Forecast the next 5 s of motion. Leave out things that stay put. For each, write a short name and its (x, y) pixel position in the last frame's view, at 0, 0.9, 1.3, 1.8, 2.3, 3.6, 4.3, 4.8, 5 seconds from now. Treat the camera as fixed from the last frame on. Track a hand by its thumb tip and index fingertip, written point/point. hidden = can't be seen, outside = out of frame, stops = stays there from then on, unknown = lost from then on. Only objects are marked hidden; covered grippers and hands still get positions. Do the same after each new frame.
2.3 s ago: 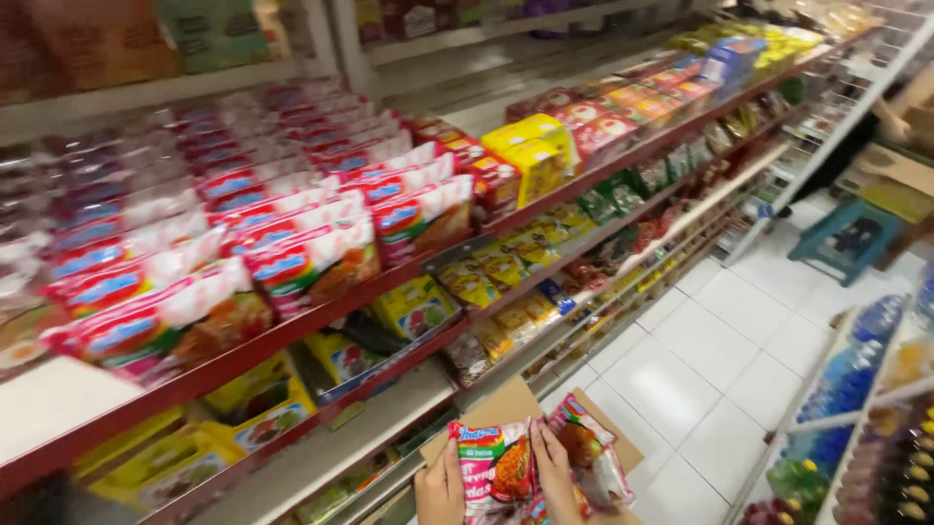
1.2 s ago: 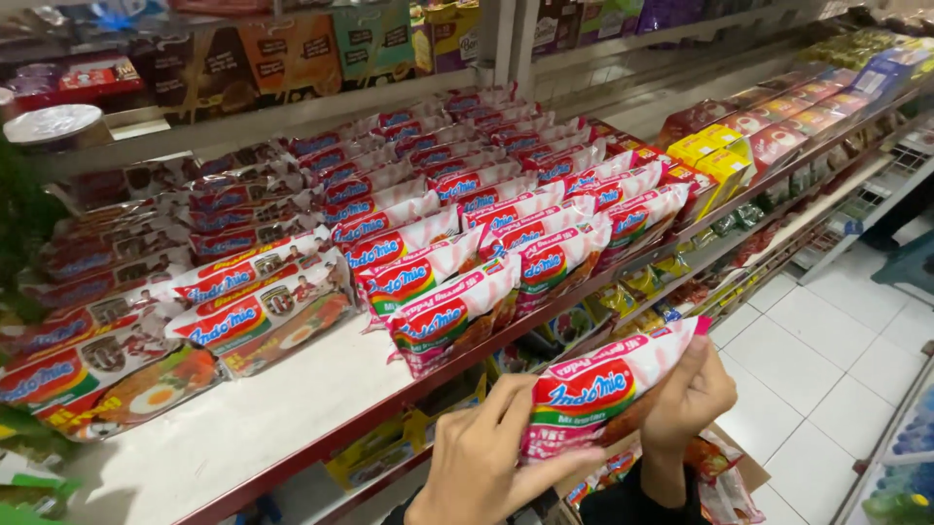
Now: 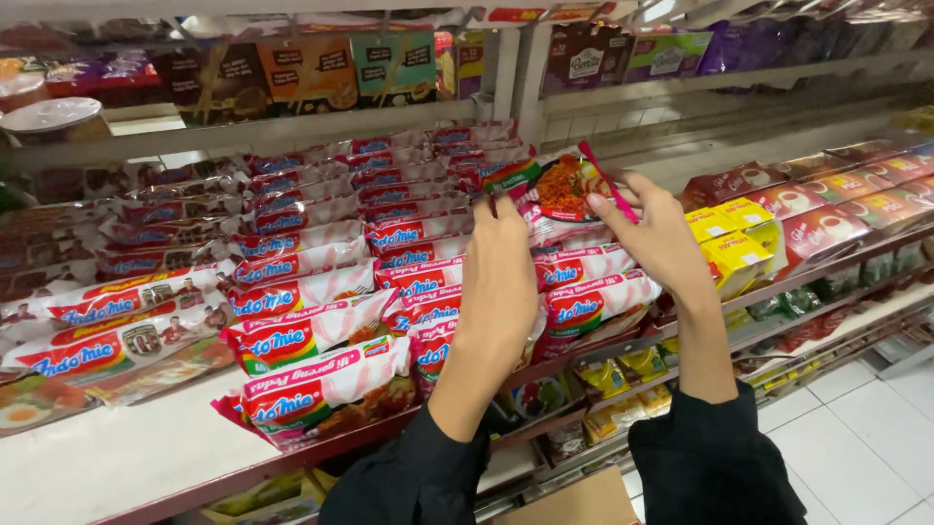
pink and white Indomie noodle packet: (555, 193) (539, 190) (535, 191) (543, 193) (559, 211) stops
left hand: (507, 237)/(506, 207) (521, 237)/(522, 205) (513, 231)/(516, 219) (523, 224)/(518, 183) (563, 255)/(541, 212) outside outside outside/(531, 513) outside/(480, 513)
right hand: (592, 200)/(600, 176) (574, 230)/(577, 192) (578, 231)/(573, 195) (572, 201)/(570, 187) (704, 240)/(705, 200) outside outside outside outside

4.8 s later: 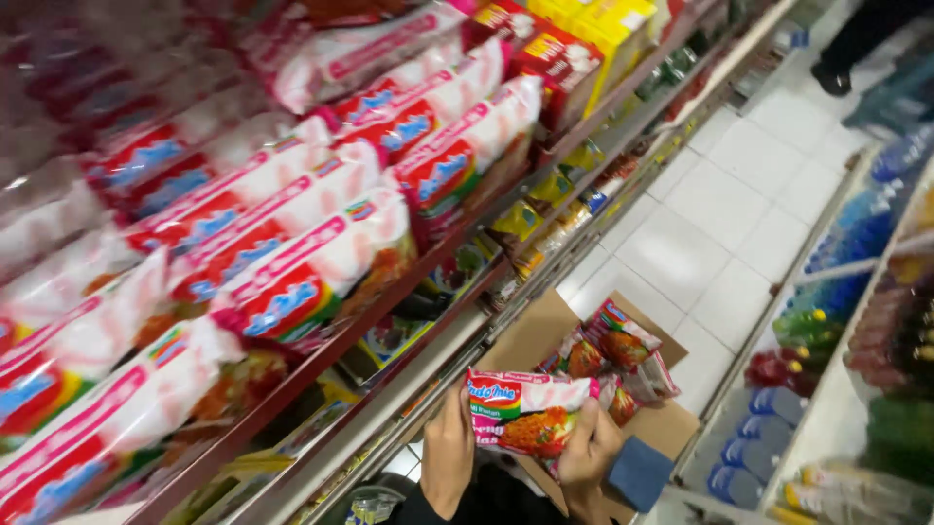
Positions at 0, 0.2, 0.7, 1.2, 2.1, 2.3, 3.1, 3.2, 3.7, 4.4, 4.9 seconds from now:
pink and white Indomie noodle packet: (347, 41) (347, 41) (347, 41) (347, 41) (347, 41) (347, 41) (317, 18) (308, 14) (347, 9) (309, 11) outside
pink and white Indomie noodle packet: (528, 413) (504, 425) (435, 408) (485, 331) (137, 141) (179, 112) (206, 98) (195, 98) (224, 86) (219, 94) (221, 138)
left hand: (467, 398)/(464, 378) (427, 412)/(416, 399) (328, 447)/(326, 446) (402, 414)/(389, 405) (70, 246)/outside (109, 231)/outside (114, 233)/(79, 168) (99, 233)/(69, 165) (168, 148)/(127, 63) (162, 189)/(134, 103) (163, 454)/(114, 400)
right hand: (590, 405)/(576, 412) (563, 431)/(544, 402) (518, 381)/(518, 337) (526, 347)/(531, 336) (139, 199)/outside (206, 174)/(50, 66) (365, 62)/outside (358, 63)/(310, 0) outside (354, 74)/(325, 26) (437, 254)/(419, 179)

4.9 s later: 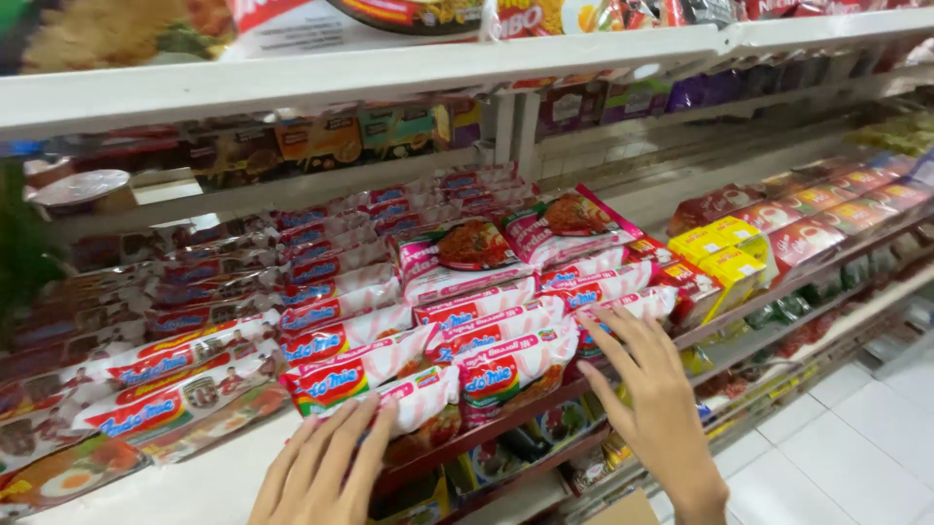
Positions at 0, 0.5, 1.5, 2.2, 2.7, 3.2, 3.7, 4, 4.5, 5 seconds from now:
left hand: (372, 454)/(377, 400) outside outside outside outside outside outside outside outside outside
right hand: (584, 367)/(586, 317) outside outside outside outside outside outside outside outside outside

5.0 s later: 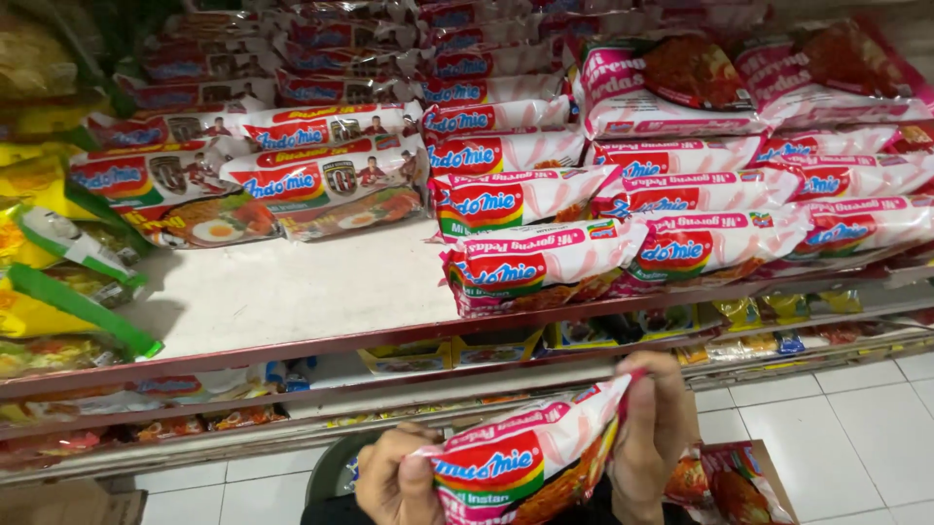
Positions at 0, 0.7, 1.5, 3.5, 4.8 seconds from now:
pink and white Indomie noodle packet: (668, 85) (668, 85) (656, 93) (699, 93) (699, 93)
pink and white Indomie noodle packet: (525, 455) (425, 81) (485, 98) (513, 119) (513, 119)
white and red Indomie packet with fried egg picture: (333, 190) (333, 190) (333, 190) (375, 270) (363, 187)
left hand: (425, 446)/(441, 443) outside/(326, 38) (426, 76)/(420, 49) (369, 333)/(341, 265) (357, 217)/(339, 145)
right hand: (647, 376)/(621, 386) (521, 127)/(463, 25) (647, 158)/(621, 10) (766, 356)/(793, 250) (593, 388)/(577, 315)

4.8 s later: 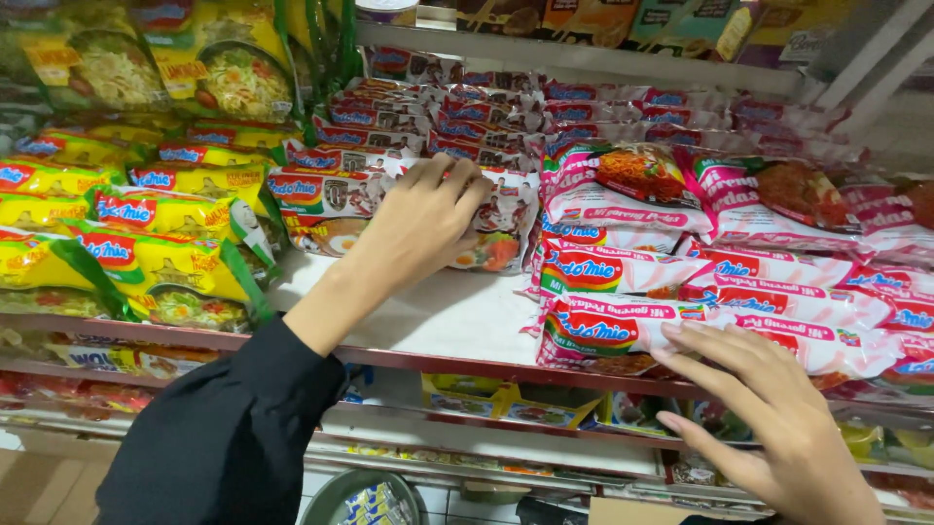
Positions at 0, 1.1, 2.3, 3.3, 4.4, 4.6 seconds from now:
left hand: (481, 243)/(484, 185) (511, 217)/(503, 142) outside/(704, 520) outside outside outside
right hand: (673, 420)/(669, 346) (676, 404)/(686, 336) outside outside outside outside

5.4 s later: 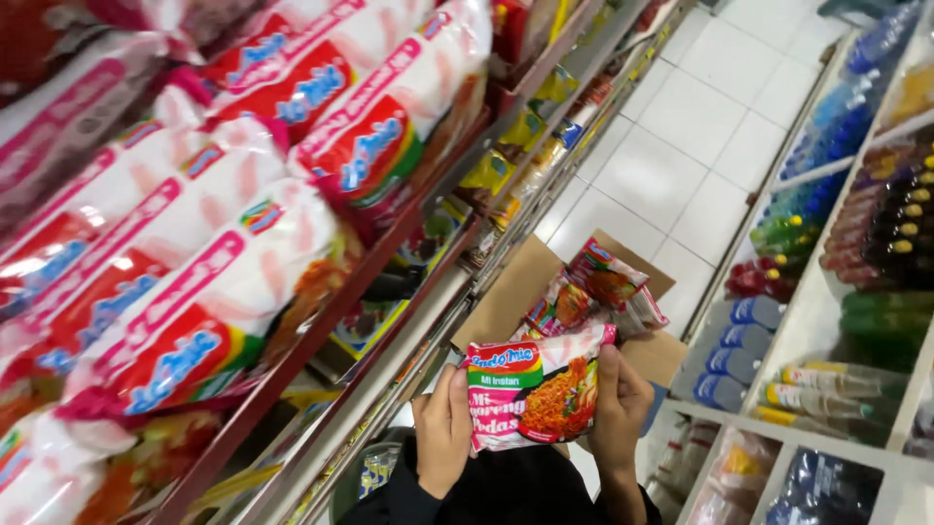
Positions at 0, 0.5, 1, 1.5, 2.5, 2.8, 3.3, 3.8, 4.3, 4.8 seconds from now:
pink and white Indomie noodle packet: (537, 389) (485, 409) (440, 430) (390, 487) outside outside outside hidden hidden hidden
pink and white Indomie noodle packet: (532, 362) (532, 362) (532, 362) (532, 362) (532, 362) (532, 362) (532, 362) (532, 362) (518, 392) (524, 397)
left hand: (465, 375)/(472, 385) (367, 422)/(377, 423) (318, 497)/(340, 462) outside outside unknown
right hand: (612, 357)/(584, 355) (551, 367)/(543, 351) (494, 348)/(471, 345) (510, 455)/(478, 447) outside unknown

